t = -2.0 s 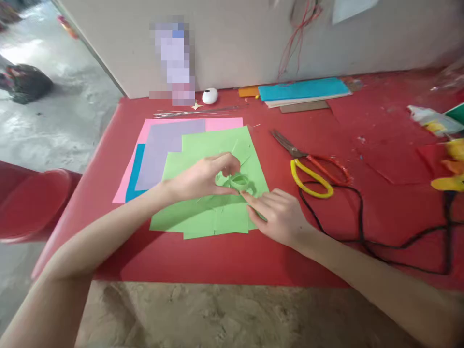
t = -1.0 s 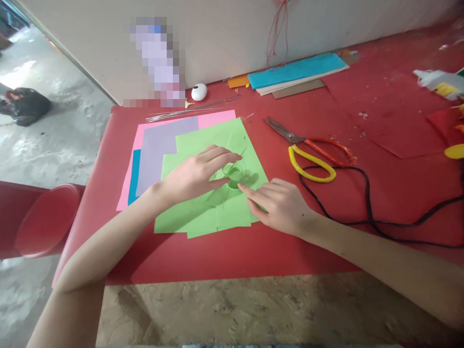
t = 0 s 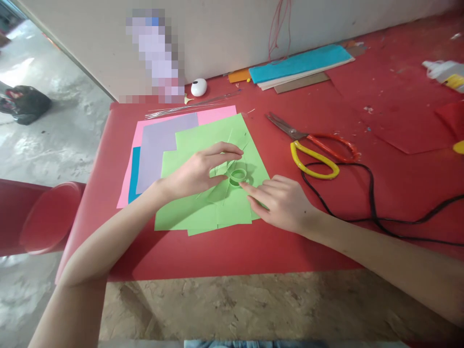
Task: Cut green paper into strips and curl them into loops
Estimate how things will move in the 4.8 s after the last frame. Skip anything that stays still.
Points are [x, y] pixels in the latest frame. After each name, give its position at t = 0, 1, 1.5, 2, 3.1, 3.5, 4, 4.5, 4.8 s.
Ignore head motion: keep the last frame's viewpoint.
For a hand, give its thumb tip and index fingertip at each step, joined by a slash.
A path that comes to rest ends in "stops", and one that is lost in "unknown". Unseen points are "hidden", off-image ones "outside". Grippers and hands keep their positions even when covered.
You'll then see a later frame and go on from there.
left hand: [229, 174]/[244, 163] [235, 182]/[244, 164] [236, 179]/[243, 164] [236, 176]/[241, 162] [236, 180]/[243, 161] [227, 154]/[240, 160] stops

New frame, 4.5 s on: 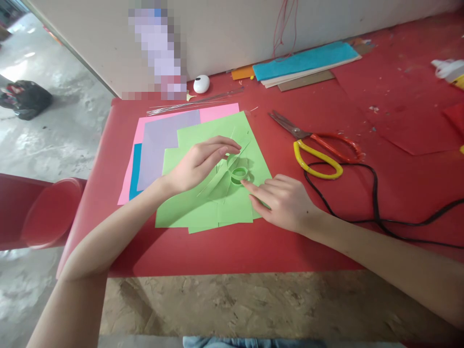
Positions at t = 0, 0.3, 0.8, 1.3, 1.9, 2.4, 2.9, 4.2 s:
curled green paper strip: [239, 174] [239, 175] [239, 183] [284, 133] [274, 125] [274, 125] [274, 125] [276, 121]
large green paper sheet: [220, 169] [220, 169] [220, 169] [220, 169] [223, 166] [215, 166] [212, 171] [206, 151]
smaller green paper sheet: [172, 205] [172, 205] [172, 205] [172, 205] [146, 200] [128, 211] [123, 220] [142, 188]
narrow flat green paper strip: hidden hidden [226, 168] [237, 152] [209, 168] [204, 177] [203, 209] [187, 150]
wide flat green paper strip: hidden hidden [224, 155] [225, 148] [198, 162] [181, 177] [169, 183] [170, 159]
left hand: [227, 147]/[241, 157] [229, 148]/[242, 158] [210, 153]/[211, 159] [231, 188]/[222, 178] [225, 212]/[211, 187] [229, 227]/[225, 201] [210, 215]/[210, 195] [205, 344]/[218, 321]
right hand: [253, 192]/[242, 182] [253, 191]/[241, 182] [254, 189]/[250, 189] [293, 159]/[294, 153] [262, 207]/[281, 190] [261, 200]/[271, 182] [268, 174]/[259, 168] [274, 130]/[278, 133]

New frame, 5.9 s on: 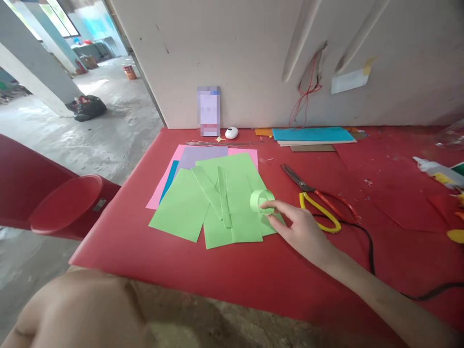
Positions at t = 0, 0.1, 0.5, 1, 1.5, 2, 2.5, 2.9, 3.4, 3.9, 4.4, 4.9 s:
curled green paper strip: [261, 201] [259, 199] [244, 199] [244, 200] [244, 205] [244, 212] [251, 221] [258, 222] [254, 220] [250, 219] [257, 216] [249, 221]
right hand: [269, 213]/[261, 210] [266, 210]/[259, 210] [253, 206]/[252, 220] [260, 203]/[270, 220] [257, 210]/[258, 217] [253, 210]/[260, 221] [256, 209]/[258, 210] [257, 208]/[255, 210] [262, 205]/[254, 204] [269, 202]/[262, 203] [276, 208]/[267, 210] [272, 232]/[254, 225]

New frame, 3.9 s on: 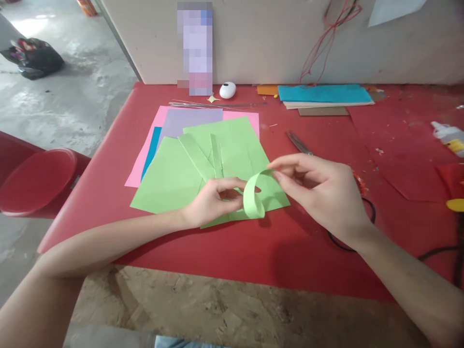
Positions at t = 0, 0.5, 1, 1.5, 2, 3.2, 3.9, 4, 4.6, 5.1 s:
curled green paper strip: [253, 196] [262, 192] [251, 198] [248, 206] [250, 207] [258, 204] [257, 204] [256, 203] [253, 203] [252, 207]
left hand: [253, 205]/[256, 197] [251, 204]/[252, 199] [250, 203]/[249, 199] [243, 196]/[245, 197] [244, 199]/[244, 203] stops
right hand: [276, 175]/[267, 176] [287, 182]/[276, 185] [281, 211]/[257, 203] [256, 204]/[254, 209] [257, 210]/[261, 218] [268, 204]/[284, 215] [255, 194]/[255, 192] [255, 193]/[256, 192] [256, 189]/[251, 194] [256, 193]/[250, 199]

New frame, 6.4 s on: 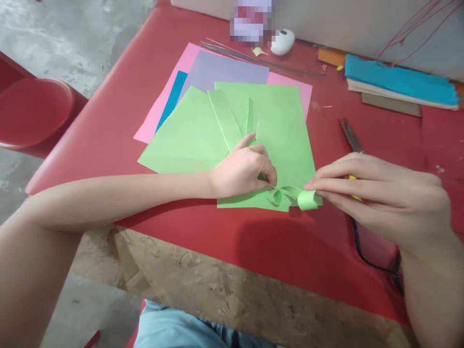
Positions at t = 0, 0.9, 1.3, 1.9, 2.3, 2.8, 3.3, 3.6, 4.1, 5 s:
curled green paper strip: [294, 197] [282, 201] [277, 209] [304, 218] [305, 193] [328, 161] [347, 156] [349, 146] [289, 160] [282, 168]
left hand: [269, 184]/[270, 190] [268, 185]/[271, 190] [266, 177]/[275, 183] [291, 210]/[281, 191] [280, 174]/[292, 178] [289, 154]/[265, 179] [278, 139]/[252, 162] [278, 127]/[251, 159] [246, 153]/[223, 164] [244, 158]/[226, 167]
right hand: [319, 187]/[308, 197] [293, 188]/[280, 192] [292, 180]/[275, 175] [289, 197]/[286, 201] [297, 185]/[304, 188] [356, 170]/[339, 176] [413, 167]/[414, 192] [408, 160]/[401, 179] [315, 67]/[305, 52] [262, 9]/outside

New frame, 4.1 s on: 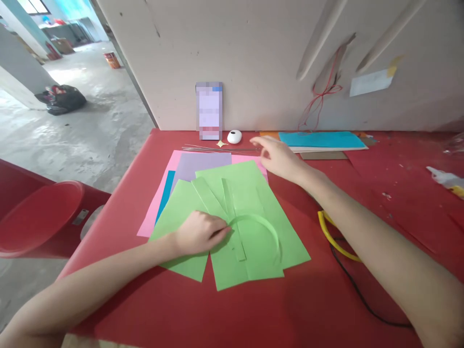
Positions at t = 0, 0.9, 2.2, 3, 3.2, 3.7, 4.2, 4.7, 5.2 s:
curled green paper strip: [264, 224] [261, 234] [261, 232] stops
right hand: [258, 154]/[248, 147] [216, 124]/[218, 118] [215, 124]/[220, 123] [222, 112]/[223, 121] [227, 114]/[230, 117] [223, 122]/[222, 116] [217, 125]/[219, 118] [220, 108]/[219, 117] [220, 126]/[218, 119]

